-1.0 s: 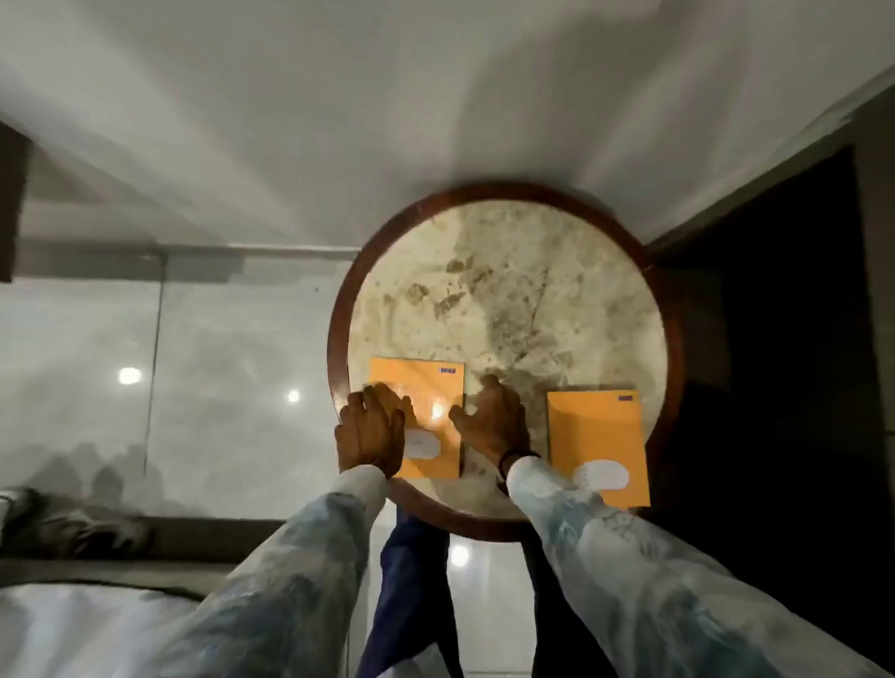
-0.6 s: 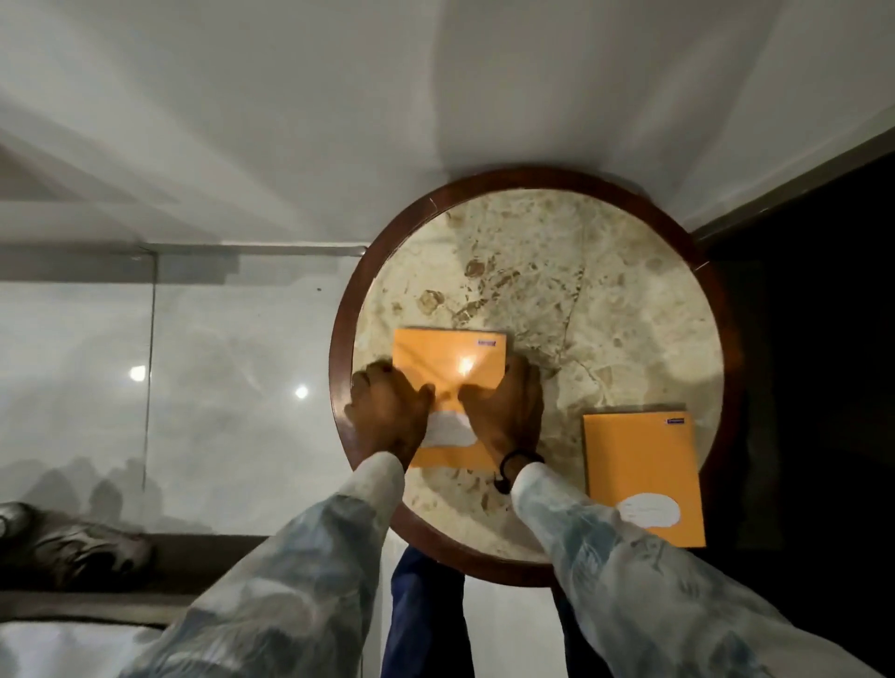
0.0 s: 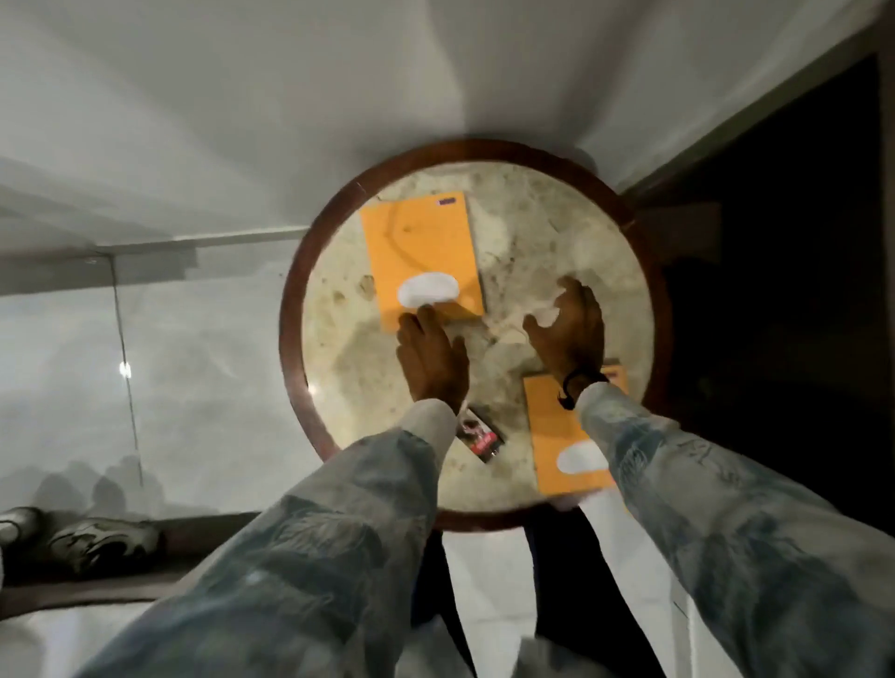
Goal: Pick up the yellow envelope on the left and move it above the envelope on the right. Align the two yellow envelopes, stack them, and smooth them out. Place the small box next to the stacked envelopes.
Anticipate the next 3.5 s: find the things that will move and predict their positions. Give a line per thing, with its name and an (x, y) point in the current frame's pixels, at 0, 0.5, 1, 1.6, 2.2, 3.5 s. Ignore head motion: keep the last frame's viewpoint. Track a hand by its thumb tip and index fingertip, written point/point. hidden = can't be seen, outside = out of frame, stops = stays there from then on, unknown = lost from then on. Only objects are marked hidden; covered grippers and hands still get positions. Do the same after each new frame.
yellow envelope with white label: (576, 428) (584, 429) (473, 266) (432, 262) (432, 266) (418, 267)
small red and black box: (478, 433) (478, 433) (478, 433) (478, 433) (478, 433) (523, 286)
left hand: (456, 339)/(429, 315) (556, 419)/(531, 416) (433, 252)/(409, 256) (399, 261)/(383, 259) (381, 270)/(367, 249) (449, 280)/(430, 236)
right hand: (526, 320)/(557, 289) (589, 428)/(634, 407) (481, 270)/(512, 257) (455, 243)/(471, 252) (472, 274)/(480, 258) (510, 280)/(532, 264)

